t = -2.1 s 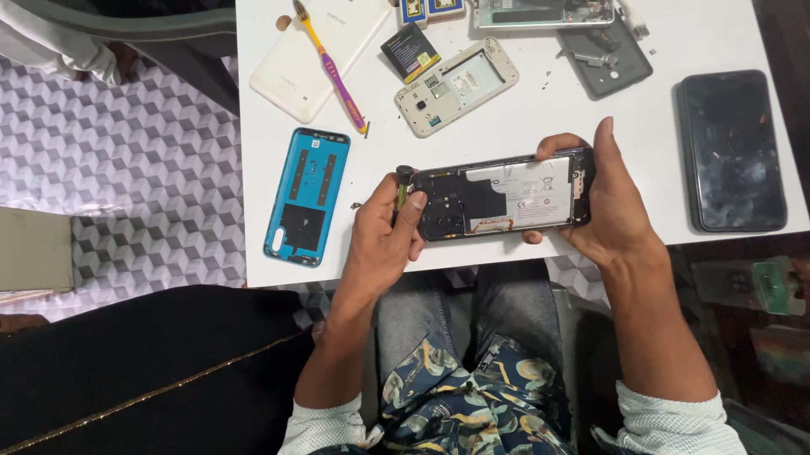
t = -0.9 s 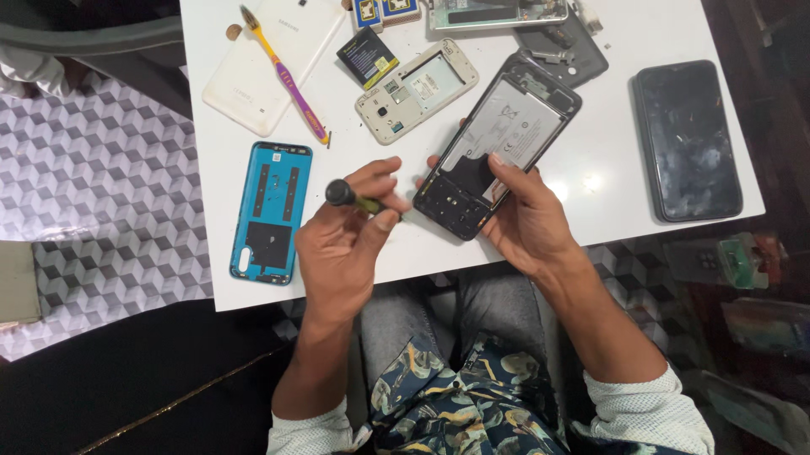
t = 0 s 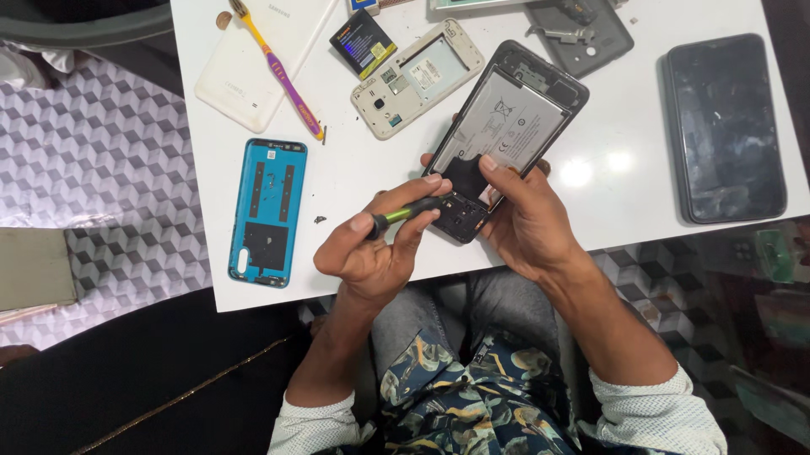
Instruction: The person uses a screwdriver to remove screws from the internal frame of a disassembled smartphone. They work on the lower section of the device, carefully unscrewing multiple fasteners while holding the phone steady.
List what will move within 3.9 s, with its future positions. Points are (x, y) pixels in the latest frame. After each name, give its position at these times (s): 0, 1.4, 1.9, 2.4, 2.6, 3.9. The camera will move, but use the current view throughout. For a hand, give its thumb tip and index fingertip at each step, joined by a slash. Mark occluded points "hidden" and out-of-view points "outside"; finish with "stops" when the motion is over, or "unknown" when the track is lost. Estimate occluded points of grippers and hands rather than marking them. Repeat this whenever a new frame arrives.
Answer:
green and black screwdriver: (408, 211) (435, 212) (440, 214) (427, 208) (439, 214) (438, 213)
left hand: (426, 207)/(374, 221) (443, 213)/(419, 200) (453, 207)/(422, 212) (450, 197)/(413, 199) (457, 203)/(413, 218) (444, 207)/(420, 212)

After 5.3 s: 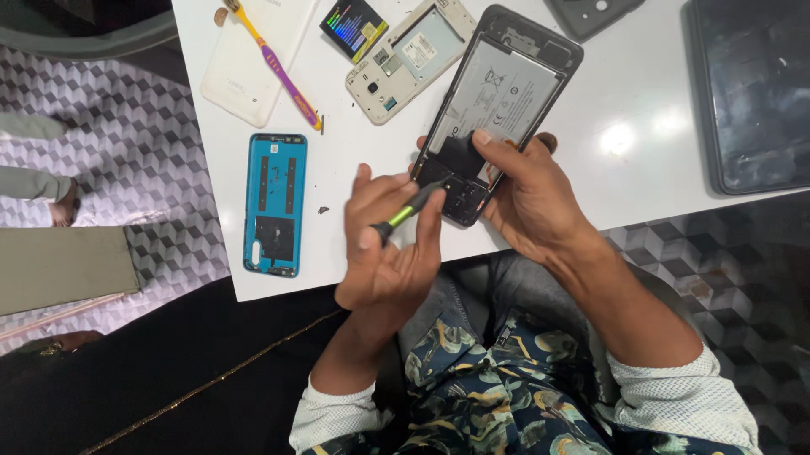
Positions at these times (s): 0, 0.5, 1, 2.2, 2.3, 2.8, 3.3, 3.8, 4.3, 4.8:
green and black screwdriver: (408, 211) (397, 203) (403, 210) (397, 213) (397, 214) (404, 213) (394, 204) (403, 208) (386, 207) (352, 199)
left hand: (435, 190)/(369, 221) (426, 193)/(364, 212) (433, 194)/(369, 225) (426, 201)/(363, 235) (424, 199)/(365, 234) (433, 197)/(378, 229) (426, 197)/(365, 223) (430, 192)/(369, 216) (419, 190)/(344, 217) (389, 206)/(332, 166)

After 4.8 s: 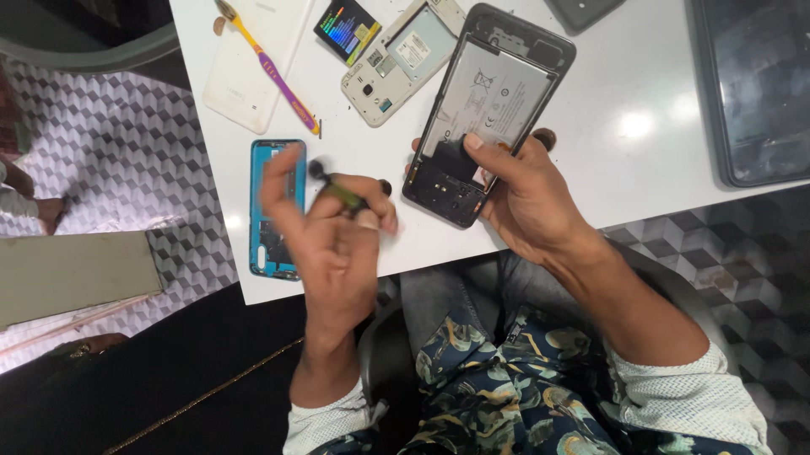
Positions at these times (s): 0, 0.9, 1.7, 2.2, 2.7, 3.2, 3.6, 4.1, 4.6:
green and black screwdriver: (346, 196) (446, 202) (362, 187) (387, 192) (383, 190) (385, 193) (394, 200) (389, 201) (398, 202)
left hand: (384, 202)/(325, 163) (438, 201)/(447, 179) (392, 202)/(401, 175) (412, 199)/(331, 177) (409, 196)/(337, 193) (412, 195)/(341, 193) (419, 201)/(359, 199) (412, 203)/(348, 208) (422, 204)/(363, 208)

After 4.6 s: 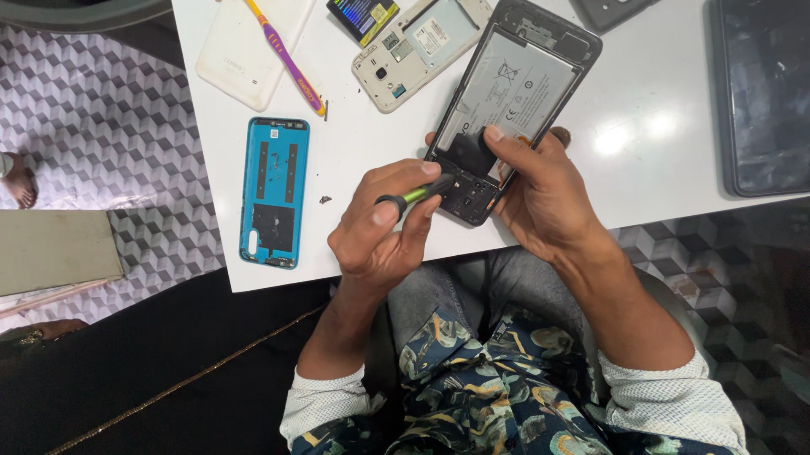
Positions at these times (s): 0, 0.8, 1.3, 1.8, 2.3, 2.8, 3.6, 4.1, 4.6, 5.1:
green and black screwdriver: (420, 193) (429, 197) (428, 198) (432, 200) (444, 203) (440, 194) (432, 190) (388, 187) (402, 167) (420, 170)
left hand: (440, 198)/(390, 197) (447, 198)/(407, 199) (445, 198)/(401, 201) (451, 200)/(412, 202) (465, 202)/(418, 209) (468, 192)/(417, 199) (463, 178)/(405, 202) (424, 191)/(342, 161) (451, 180)/(435, 145) (421, 161)/(435, 131)
right hand: (492, 128)/(454, 118) (494, 127)/(453, 118) (495, 129)/(454, 119) (497, 129)/(456, 119) (497, 126)/(462, 116) (502, 128)/(461, 119) (503, 127)/(461, 116) (505, 129)/(461, 117) (509, 146)/(472, 118) (560, 96)/(544, 52)

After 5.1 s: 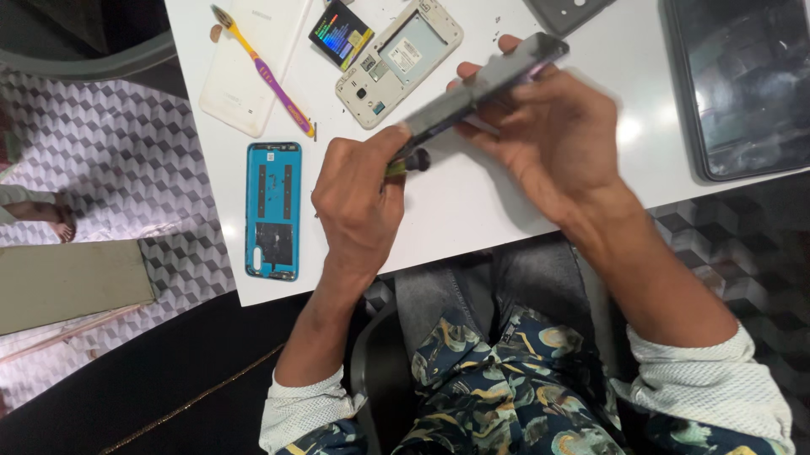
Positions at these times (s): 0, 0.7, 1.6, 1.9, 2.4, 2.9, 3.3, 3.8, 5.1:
opened black smartphone with exposed battery: (471, 97) (477, 99) (465, 69) (466, 70) (475, 72) (471, 74) (468, 75) (469, 75) (463, 71)
green and black screwdriver: (394, 169) (401, 169) (373, 147) (377, 150) (367, 241) (409, 211) (415, 211) (420, 213) (352, 184)
left hand: (396, 161)/(402, 130) (401, 160)/(410, 130) (414, 148)/(401, 124) (422, 149)/(414, 140) (405, 194)/(399, 176) (422, 166)/(427, 142) (420, 166)/(429, 138) (417, 170)/(429, 138) (377, 188)/(306, 195)
right hand: (513, 89)/(502, 50) (521, 81)/(514, 38) (445, 149)/(452, 101) (444, 153)/(452, 100) (450, 145)/(462, 92) (450, 147)/(461, 110) (448, 149)/(457, 113) (449, 149)/(459, 112) (441, 149)/(450, 104)

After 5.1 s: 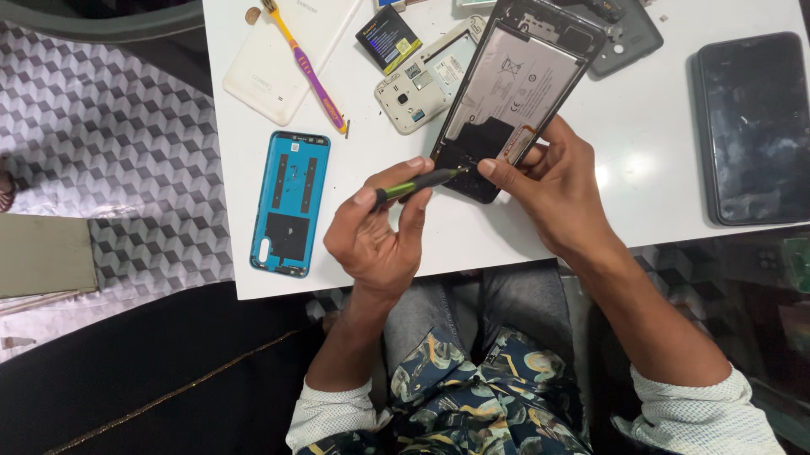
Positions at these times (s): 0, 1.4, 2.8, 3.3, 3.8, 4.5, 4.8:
opened black smartphone with exposed battery: (519, 94) (521, 98) (517, 124) stops
green and black screwdriver: (411, 186) (375, 168) (411, 162) (409, 154) (413, 148) (399, 143) (403, 147)
left hand: (428, 194)/(371, 190) (389, 174)/(326, 173) (417, 169)/(384, 149) (419, 167)/(384, 126) (433, 163)/(380, 142) (424, 151)/(398, 145) (435, 150)/(407, 147)
right hand: (485, 165)/(497, 123) (496, 158)/(510, 107) (489, 176)/(501, 140) stops

